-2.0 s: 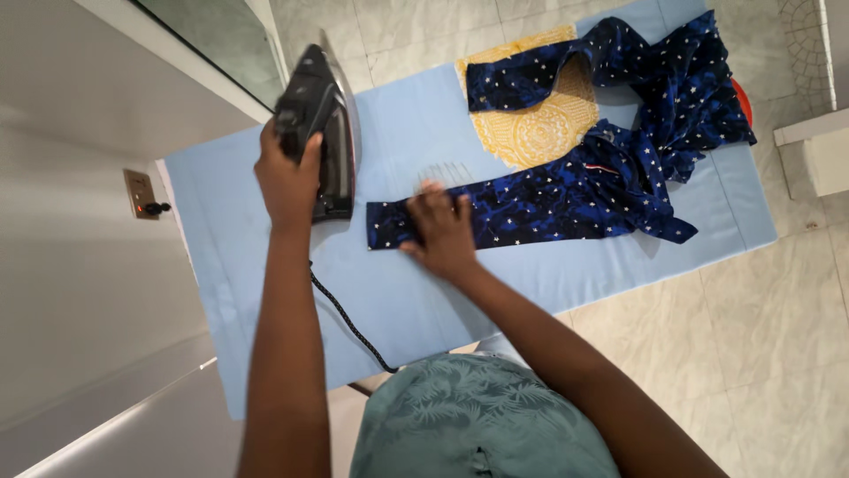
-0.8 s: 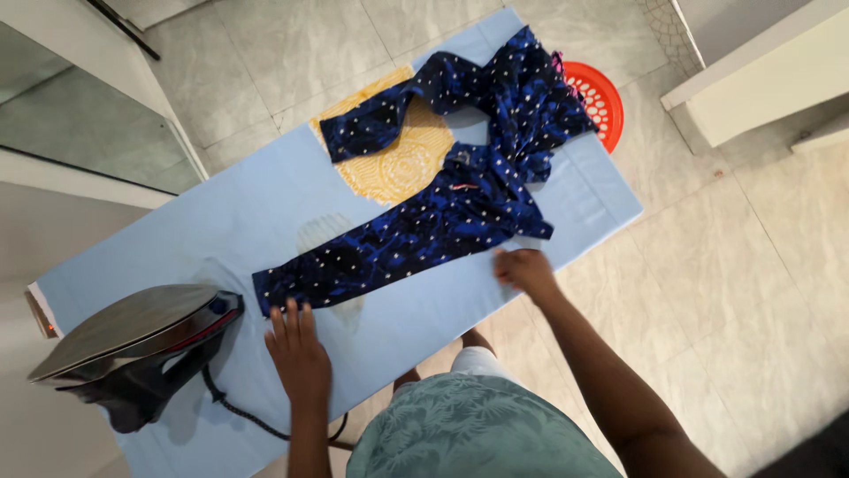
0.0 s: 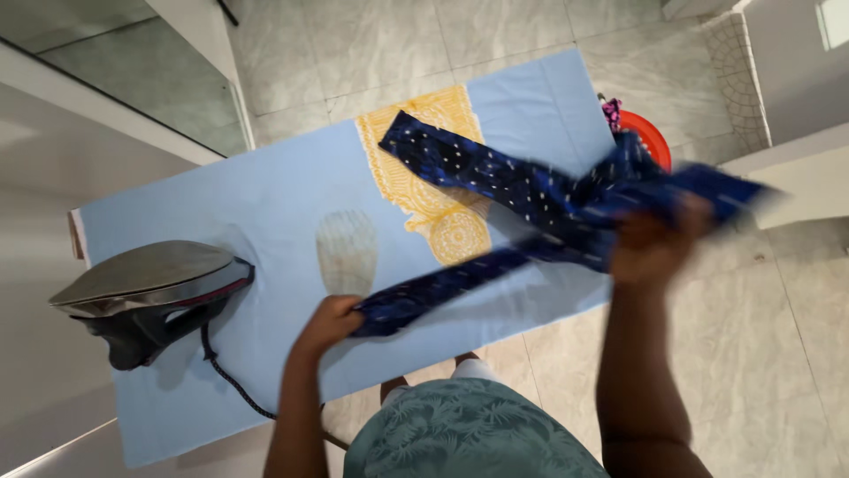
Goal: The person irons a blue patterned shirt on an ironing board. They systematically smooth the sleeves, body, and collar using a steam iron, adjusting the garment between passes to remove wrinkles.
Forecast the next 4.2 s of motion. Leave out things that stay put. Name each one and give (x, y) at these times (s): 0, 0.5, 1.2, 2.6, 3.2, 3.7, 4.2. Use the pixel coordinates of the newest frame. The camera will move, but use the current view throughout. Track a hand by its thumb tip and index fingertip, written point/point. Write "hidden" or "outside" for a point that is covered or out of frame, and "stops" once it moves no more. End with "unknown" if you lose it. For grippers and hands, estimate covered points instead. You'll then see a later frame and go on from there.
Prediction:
black steam iron: (157, 299) (157, 299) (318, 279) (437, 245) (316, 301) (281, 271) (267, 287)
blue star-patterned shirt: (584, 219) (461, 184) (481, 178) (477, 186) stops
left hand: (357, 319)/(366, 314) (217, 340)/(198, 339) (326, 286)/(297, 278) (431, 231)/(395, 210) (299, 287)/(261, 284) (286, 272)/(272, 225) (282, 284)/(284, 242)
right hand: (698, 202)/(676, 208) (440, 166)/(432, 160) (443, 121)/(458, 113) (497, 223)/(487, 240) (370, 245)/(368, 210) (374, 242)/(374, 206) (375, 234)/(376, 202)

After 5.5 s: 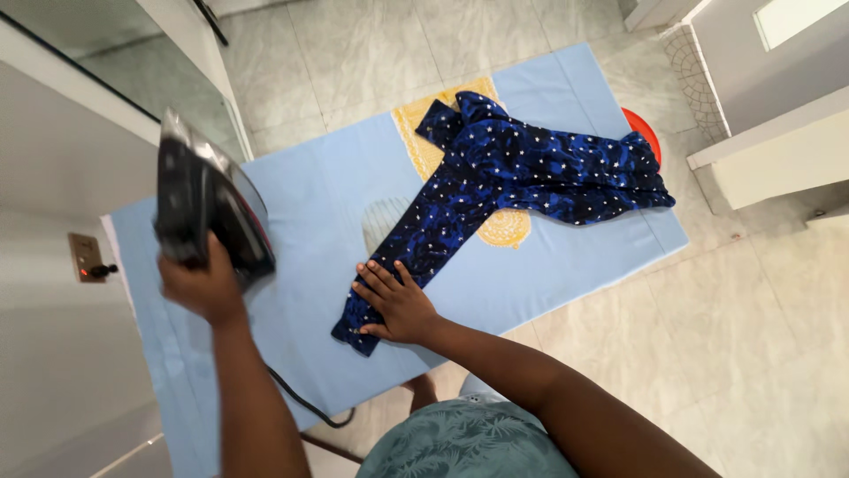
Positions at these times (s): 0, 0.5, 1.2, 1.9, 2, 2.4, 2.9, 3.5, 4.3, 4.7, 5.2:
black steam iron: (210, 206) (199, 314) (245, 302) stops
blue star-patterned shirt: (511, 173) (511, 173) (514, 176) (592, 167) (581, 172) (558, 173) (543, 177) (527, 218) outside (441, 120) (438, 184)
left hand: (213, 233)/(181, 237) (229, 324)/(236, 321) (519, 274)/(515, 265) (629, 236)/(627, 220) (612, 240)/(613, 228) (549, 234)/(540, 229) (513, 234)/(507, 216) (376, 306)/(381, 290) outside (303, 257)/(301, 249) (334, 323)/(337, 326)
right hand: (359, 329)/(356, 282) (365, 310)/(357, 275) (674, 204)/(685, 210) (638, 237)/(641, 226) (639, 234)/(646, 222) (620, 194)/(619, 189) (546, 278)/(532, 231) (680, 191)/(674, 168) outside (605, 175)/(598, 159) (564, 245)/(560, 234)

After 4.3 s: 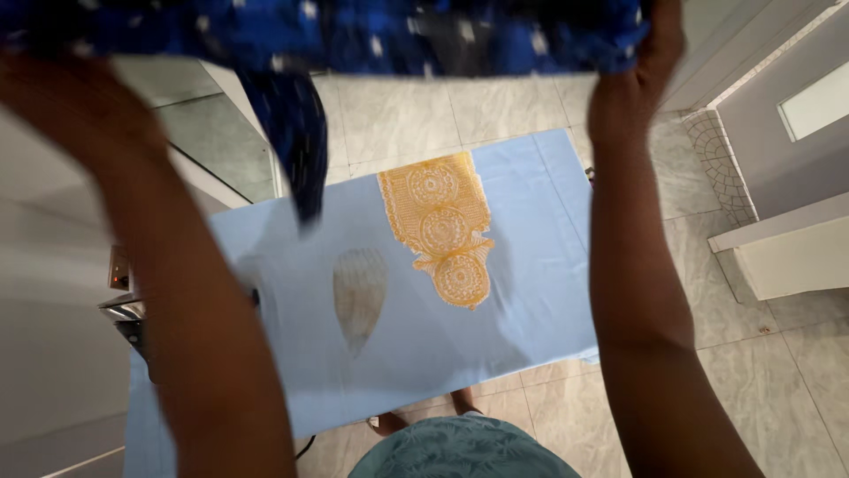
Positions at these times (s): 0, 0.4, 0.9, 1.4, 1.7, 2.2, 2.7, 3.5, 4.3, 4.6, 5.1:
black steam iron: (130, 323) (130, 323) (130, 323) (130, 323) (130, 323) (90, 404) (317, 379) (472, 387) (520, 303) (531, 323) (474, 277)
blue star-patterned shirt: (358, 33) (400, 194) (407, 247) (405, 268) (402, 265) (413, 270) (413, 270) (413, 270) (411, 269) (413, 265) (421, 274)
left hand: (17, 43)/(23, 27) (249, 303)/(247, 296) (283, 366)/(286, 368) (351, 392)/(364, 378) (293, 410)/(296, 403) (194, 352)/(156, 353) (335, 360)/(324, 323) (453, 404)/(445, 360) (464, 286)/(440, 266) (479, 323)/(457, 297) (434, 260)/(409, 240)
right hand: (620, 31)/outside (554, 265)/(545, 249) (525, 323)/(521, 312) (452, 372)/(440, 355) (419, 407)/(408, 392) (346, 408)/(343, 366) (414, 395)/(410, 389) (554, 336)/(572, 336) (573, 312)/(580, 326) (581, 316)/(591, 315) (580, 321)/(603, 307)

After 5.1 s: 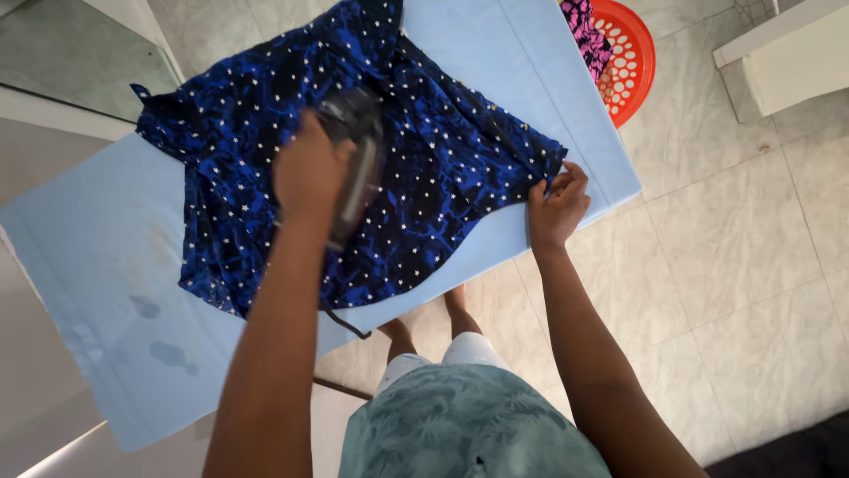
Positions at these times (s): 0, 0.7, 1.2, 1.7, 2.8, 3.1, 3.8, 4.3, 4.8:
black steam iron: (342, 159) (338, 170) (338, 85) (400, 169) (266, 308) (314, 265) (209, 309) (325, 151) (287, 96)
blue star-patterned shirt: (352, 166) (321, 164) (321, 162) (318, 164) (318, 164) (318, 164) (318, 164) (318, 164) (340, 173)
left hand: (350, 146)/(312, 126) (342, 151)/(308, 143) (345, 57)/(306, 43) (424, 172)/(384, 155) (203, 278)/(185, 259) (183, 283)/(151, 272) (192, 267)/(172, 245) (238, 241)/(219, 221) (196, 82)/(170, 61)
right hand: (541, 183)/(565, 162) (353, 33)/(364, 17) (399, 41)/(405, 40) (424, 175)/(437, 159) (288, 320)/(285, 261) (330, 251)/(354, 201) (233, 292)/(255, 238) (325, 122)/(363, 81) (296, 107)/(320, 57)

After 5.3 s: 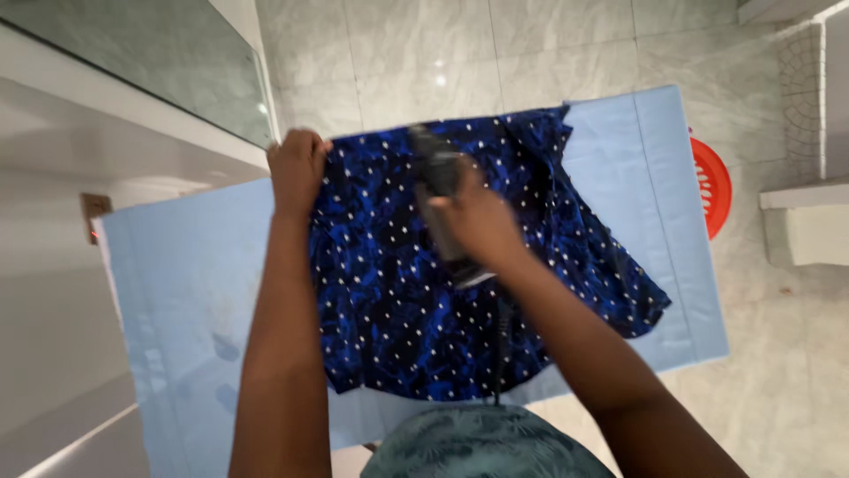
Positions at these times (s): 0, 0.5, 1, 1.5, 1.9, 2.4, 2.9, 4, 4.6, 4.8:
black steam iron: (448, 202) (394, 219) (387, 220) (496, 236) (527, 267) (476, 210) (386, 248) (446, 410) (560, 394) (540, 431)
blue star-patterned shirt: (451, 259) (432, 268) (431, 273) (447, 282) stops
left hand: (331, 142)/(318, 147) (276, 219)/(272, 194) (154, 181)/(143, 162) (419, 225)/(399, 192) (419, 232)/(397, 196) (386, 259)/(368, 230) (320, 354)/(304, 333) (390, 374)/(375, 338) (418, 371)/(400, 340) (399, 400)/(378, 370)
right hand: (439, 203)/(472, 158) (382, 216)/(410, 164) (361, 215)/(392, 160) (494, 225)/(536, 184) (525, 249)/(569, 212) (470, 189)/(503, 147) (372, 235)/(402, 189) (431, 410)/(467, 361) (562, 411)/(567, 344) (538, 455)/(517, 391)

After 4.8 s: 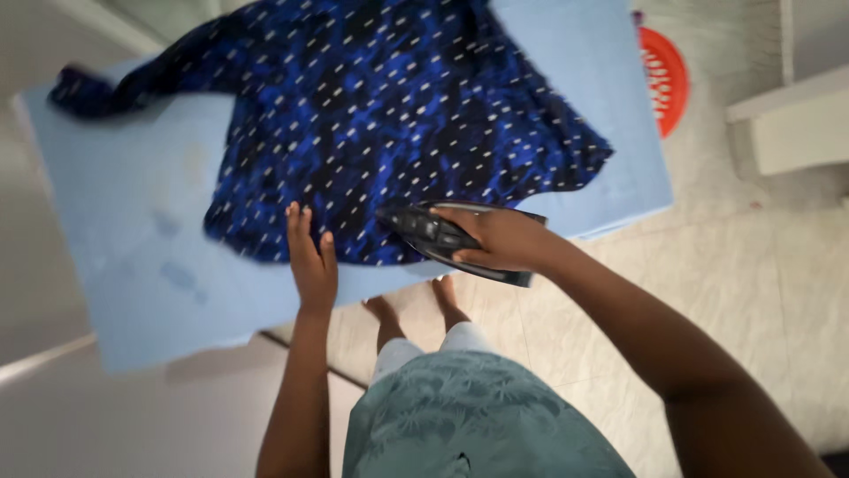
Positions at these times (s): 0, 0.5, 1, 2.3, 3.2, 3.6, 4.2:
black steam iron: (458, 239) (373, 258) (513, 220) (370, 238) (152, 179) (12, 138) (75, 216)
blue star-patterned shirt: (378, 126) (378, 126) (383, 141) (384, 147) (392, 109) stops
left hand: (328, 231)/(307, 209) (381, 253)/(303, 232) (530, 229)/(514, 179) (366, 231)/(328, 213) (172, 163)/(119, 155) (62, 185)/(32, 182) (131, 247)/(143, 235)
right hand: (456, 260)/(436, 205) (390, 281)/(388, 224) (567, 183)/(581, 186) (574, 169)/(584, 176) (318, 218)/(322, 179) (325, 209)/(333, 171) (323, 200)/(330, 161)

